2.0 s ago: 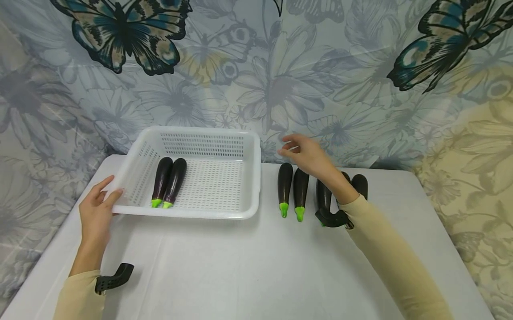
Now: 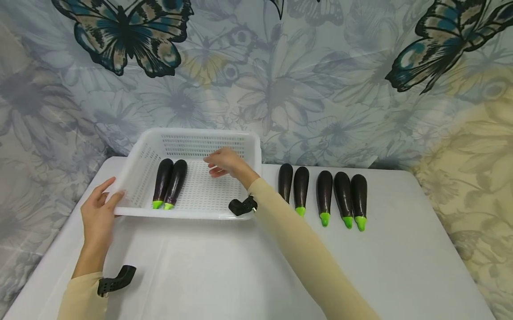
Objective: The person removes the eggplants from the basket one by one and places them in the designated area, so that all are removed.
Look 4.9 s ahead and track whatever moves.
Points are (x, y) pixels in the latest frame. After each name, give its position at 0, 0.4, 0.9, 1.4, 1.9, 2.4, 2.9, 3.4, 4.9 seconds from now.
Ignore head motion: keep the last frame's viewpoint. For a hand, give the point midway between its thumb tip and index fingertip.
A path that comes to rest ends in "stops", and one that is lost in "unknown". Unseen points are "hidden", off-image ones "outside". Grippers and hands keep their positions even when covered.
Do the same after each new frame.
purple eggplant with green stem: (176, 183) (176, 183) (170, 183) (167, 182) (170, 178) (165, 175) (172, 168) (189, 159) (241, 159)
right hand: (213, 159) (200, 163) (187, 171) (181, 170) (175, 167) (165, 163) (173, 154) (192, 143) (252, 146)

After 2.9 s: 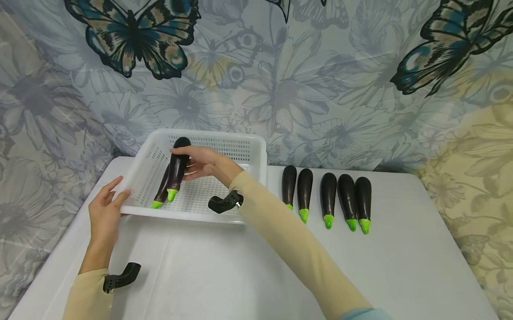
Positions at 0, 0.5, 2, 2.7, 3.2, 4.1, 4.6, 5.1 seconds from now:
purple eggplant with green stem: (178, 168) (194, 160) (245, 160) (278, 170) (297, 180) (325, 189) (343, 194) (373, 199)
right hand: (178, 154) (197, 144) (257, 147) (290, 158) (310, 169) (335, 177) (355, 183) (384, 187)

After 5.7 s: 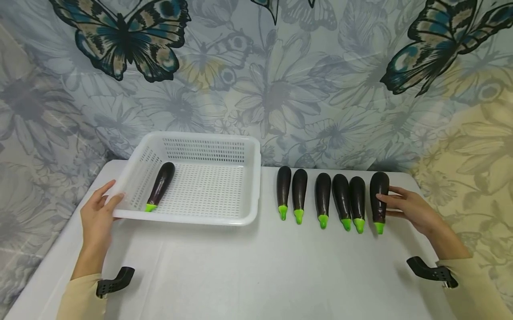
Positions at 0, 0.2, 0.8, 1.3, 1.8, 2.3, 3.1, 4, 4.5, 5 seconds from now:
right hand: (391, 192) (390, 195) (385, 196) (386, 195) (394, 191) (388, 178) (349, 144) (306, 138) (276, 135) (232, 143)

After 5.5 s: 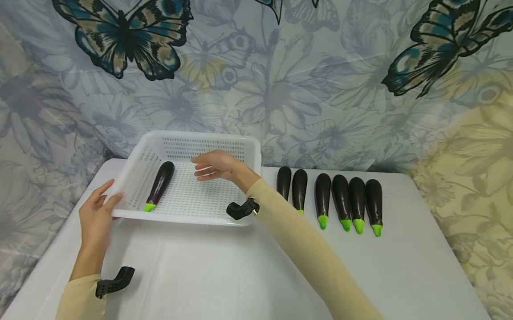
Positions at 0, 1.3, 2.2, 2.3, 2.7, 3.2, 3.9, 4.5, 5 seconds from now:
purple eggplant with green stem: (160, 185) (148, 181) (147, 179) (150, 178) (151, 176) (160, 165) (191, 158) (234, 148) (282, 151)
right hand: (199, 162) (161, 172) (150, 178) (151, 177) (156, 172) (166, 158) (197, 152) (242, 141) (293, 143)

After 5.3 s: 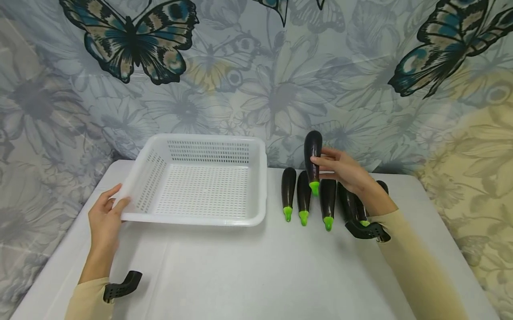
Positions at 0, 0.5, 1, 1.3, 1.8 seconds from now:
purple eggplant with green stem: (313, 161) (344, 172) (373, 185) (386, 189) hidden
right hand: (325, 153) (356, 164) (385, 178) (399, 183) unknown

